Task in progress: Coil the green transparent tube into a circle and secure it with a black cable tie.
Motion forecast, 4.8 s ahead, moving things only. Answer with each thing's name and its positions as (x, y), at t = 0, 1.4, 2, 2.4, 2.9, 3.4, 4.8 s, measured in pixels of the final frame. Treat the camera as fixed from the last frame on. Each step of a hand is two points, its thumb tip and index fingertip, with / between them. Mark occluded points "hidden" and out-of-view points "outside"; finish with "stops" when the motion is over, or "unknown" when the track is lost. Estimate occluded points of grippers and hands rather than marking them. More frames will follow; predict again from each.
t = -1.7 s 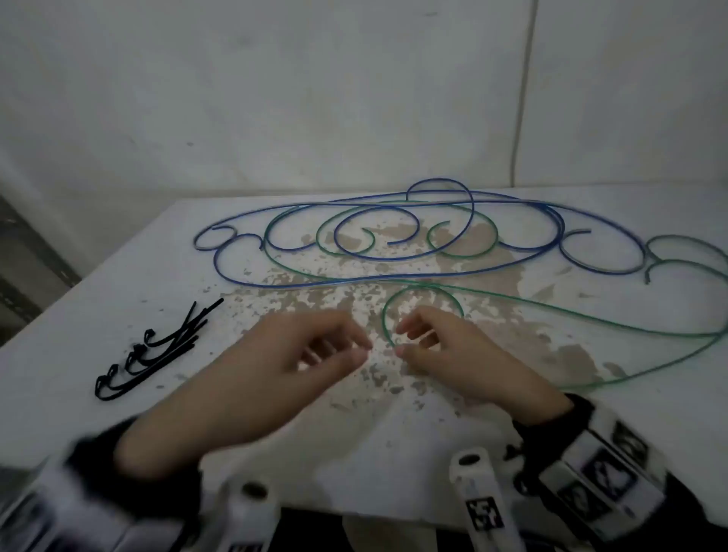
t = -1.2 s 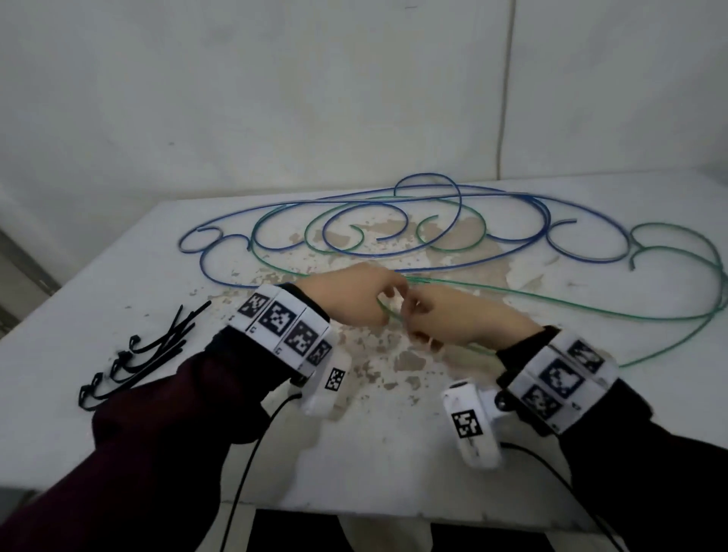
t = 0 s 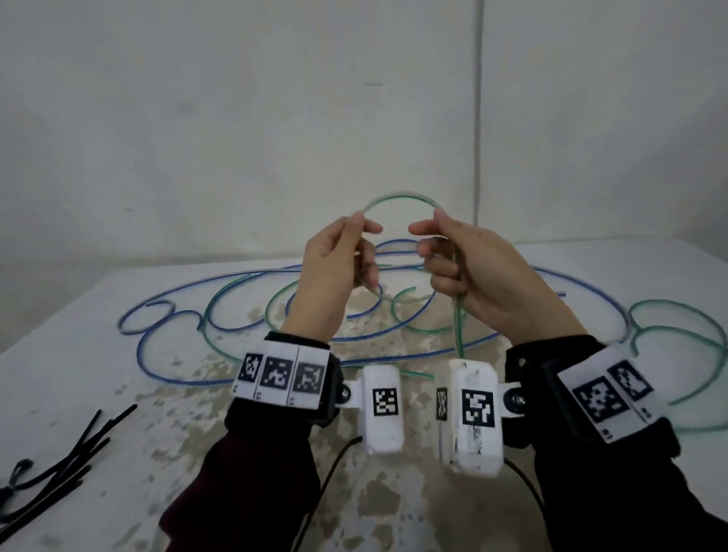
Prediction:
green transparent tube: (409, 198) (390, 212) (369, 226) (383, 264) (384, 248) (387, 256) (364, 233)
left hand: (358, 214)/(379, 233) (371, 235)/(356, 266) (340, 201)/(338, 235) (371, 236)/(368, 267) (360, 220)/(366, 248) (371, 217)/(369, 249) (343, 194)/(348, 231)
right hand: (433, 214)/(413, 231) (409, 192)/(389, 247) (388, 231)/(380, 262) (390, 228)/(384, 264) (400, 216)/(388, 244) (396, 210)/(393, 249) (391, 210)/(370, 245)

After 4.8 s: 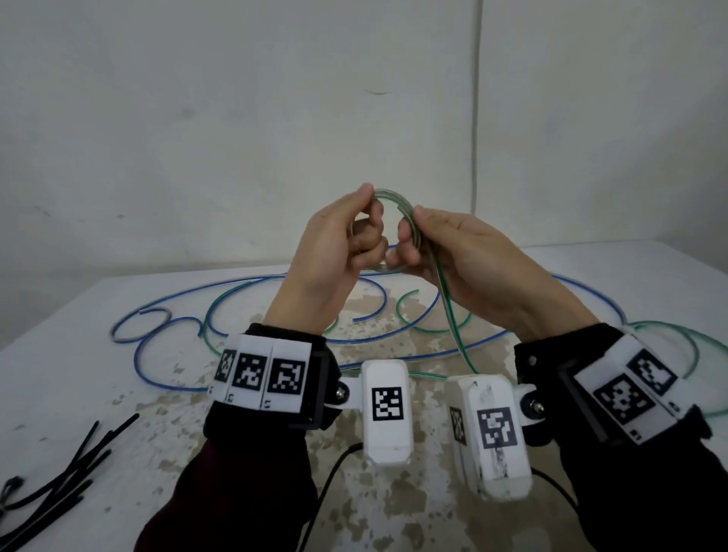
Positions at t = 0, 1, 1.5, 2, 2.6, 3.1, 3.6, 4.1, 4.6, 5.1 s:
green transparent tube: (389, 228) (402, 259) (396, 236) (400, 242) (396, 241) (401, 242) (391, 243) (396, 273) (398, 253) (396, 238)
left hand: (367, 190)/(375, 225) (392, 211)/(389, 254) (375, 194)/(370, 232) (379, 202)/(387, 236) (379, 203)/(379, 236) (384, 202)/(385, 234) (378, 202)/(374, 237) (393, 224)/(387, 262) (384, 204)/(383, 242) (377, 195)/(375, 233)
right hand: (414, 205)/(398, 238) (410, 213)/(407, 252) (421, 199)/(415, 238) (418, 202)/(406, 241) (419, 204)/(405, 233) (423, 197)/(401, 228) (411, 202)/(392, 238) (400, 215)/(403, 257) (411, 205)/(399, 243) (422, 199)/(409, 232)

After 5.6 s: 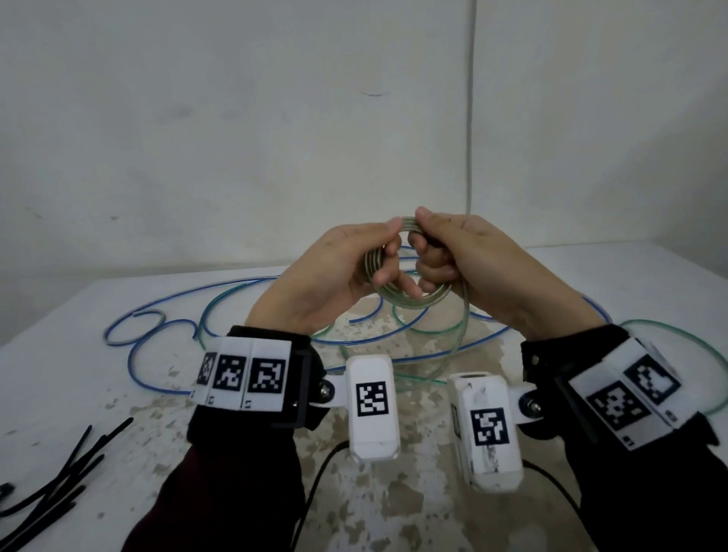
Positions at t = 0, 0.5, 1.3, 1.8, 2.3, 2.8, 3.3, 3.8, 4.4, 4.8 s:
green transparent tube: (409, 263) (409, 258) (387, 215) (416, 276) (375, 215) (384, 190) (328, 284) (182, 391) (140, 396) (177, 353)
black cable tie: hidden hidden hidden hidden hidden hidden hidden hidden (81, 448) (112, 301)
left hand: (395, 218)/(390, 254) (393, 220)/(395, 251) (347, 177)/(362, 207) (402, 230)/(407, 260) (336, 181)/(353, 207) (336, 175)/(356, 192) (304, 250)/(319, 286) (67, 353)/(83, 382) (34, 473)/(39, 463) (109, 318)/(112, 335)
right hand: (415, 207)/(416, 244) (417, 208)/(413, 242) (428, 200)/(397, 217) (413, 219)/(420, 253) (416, 209)/(381, 223) (426, 195)/(407, 219) (356, 231)/(343, 269) (208, 328)/(195, 369) (175, 342)/(147, 376) (200, 290)/(190, 331)

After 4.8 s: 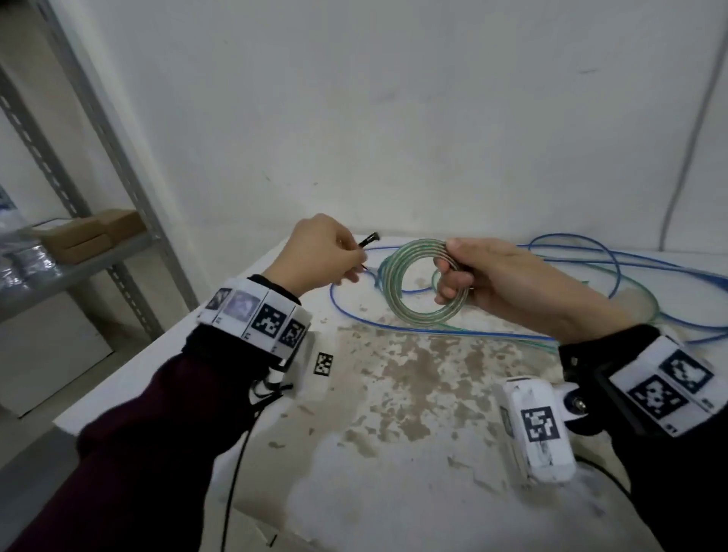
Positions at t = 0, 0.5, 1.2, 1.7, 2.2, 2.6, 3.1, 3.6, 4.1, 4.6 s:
green transparent tube: (425, 283) (543, 273) (567, 260) (537, 243) (536, 245) (542, 247) (539, 244) (533, 245) (537, 246) (539, 245)
black cable tie: (366, 241) (516, 234) (570, 226) (576, 200) (564, 193) (567, 197) (565, 195) (563, 198) (564, 195) (572, 191)
left hand: (362, 254)/(363, 266) (509, 222)/(508, 206) (573, 204)/(565, 218) (542, 187)/(556, 198) (535, 187)/(565, 183) (541, 189)/(567, 188) (538, 188)/(564, 184) (539, 191)/(564, 192) (541, 188)/(560, 189) (547, 188)/(567, 189)
right hand: (446, 240)/(442, 269) (548, 231)/(559, 263) (581, 208)/(576, 212) (577, 185)/(557, 217) (573, 193)/(589, 233) (578, 196)/(596, 230) (574, 195)/(598, 230) (568, 194)/(590, 228) (573, 194)/(594, 228) (579, 189)/(594, 225)

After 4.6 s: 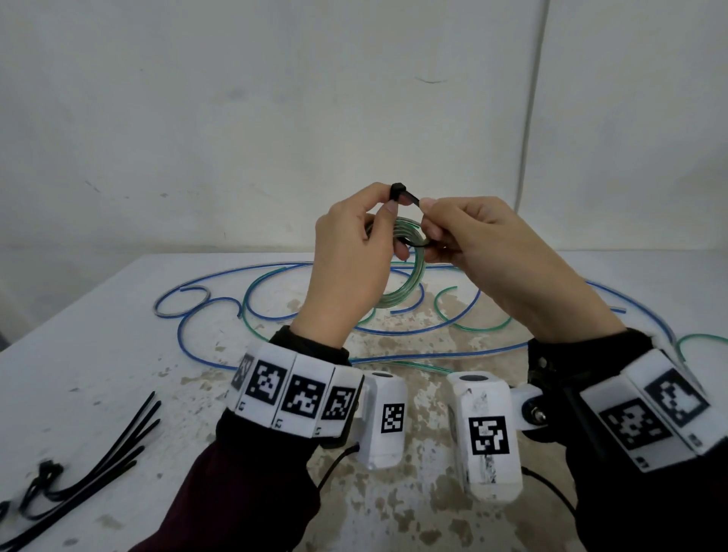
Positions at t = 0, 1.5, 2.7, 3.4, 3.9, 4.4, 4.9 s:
green transparent tube: (389, 263) (405, 270) (427, 276) (432, 285) (432, 279) (460, 272) (523, 277)
black cable tie: (412, 201) (417, 200) (468, 189) (467, 192) (482, 186) (486, 169) (563, 193)
left hand: (388, 198)/(409, 199) (396, 205)/(414, 220) (426, 229)/(447, 227) (429, 227)/(430, 245) (447, 218)/(437, 247) (444, 212)/(459, 226) (450, 229)/(474, 227)
right hand: (419, 199)/(433, 240) (418, 237)/(412, 221) (461, 174)/(459, 188) (446, 194)/(453, 204) (441, 200)/(464, 202) (463, 179)/(468, 185) (512, 249)/(496, 255)

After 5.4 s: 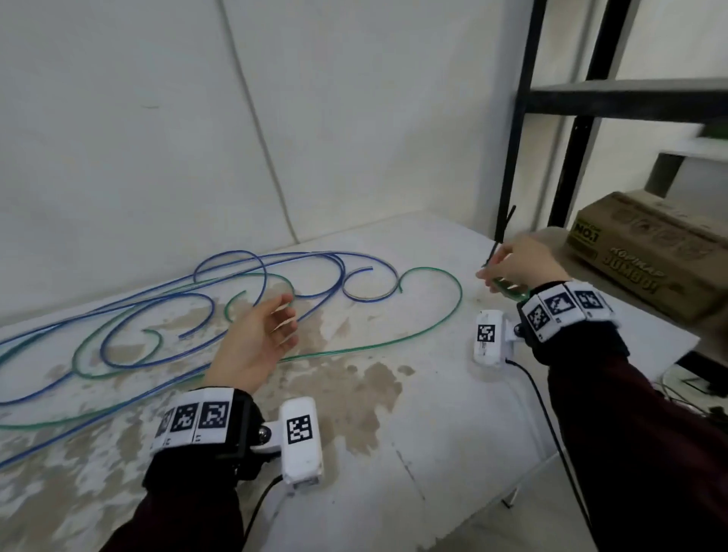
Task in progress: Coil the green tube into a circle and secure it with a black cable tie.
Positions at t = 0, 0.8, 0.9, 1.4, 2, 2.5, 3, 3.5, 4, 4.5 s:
green transparent tube: (512, 289) (496, 294) (494, 295) (485, 298) hidden hidden hidden hidden hidden hidden
black cable tie: (500, 236) (493, 246) (493, 245) (467, 262) hidden hidden hidden hidden hidden hidden
green tube: (324, 353) (324, 353) (324, 353) (302, 381) (132, 190) (149, 224) (153, 271) (142, 259) (137, 256) (144, 260)
left hand: (282, 297)/(292, 296) (277, 328)/(284, 327) (279, 329)/(285, 327) (235, 269)/(235, 275) (82, 232)/(98, 238) (147, 237)/(159, 251) (136, 240)/(140, 266) (111, 239)/(121, 262) (103, 234)/(103, 264) (110, 233)/(105, 263)
right hand: (475, 277)/(490, 273) (445, 285)/(453, 282) (444, 281)/(452, 281) (267, 211)/(269, 234) (180, 198)/(172, 234) (164, 191)/(159, 218) (149, 220)/(146, 239) (143, 230)/(147, 256) (148, 228)/(142, 256) (152, 234)/(148, 259)

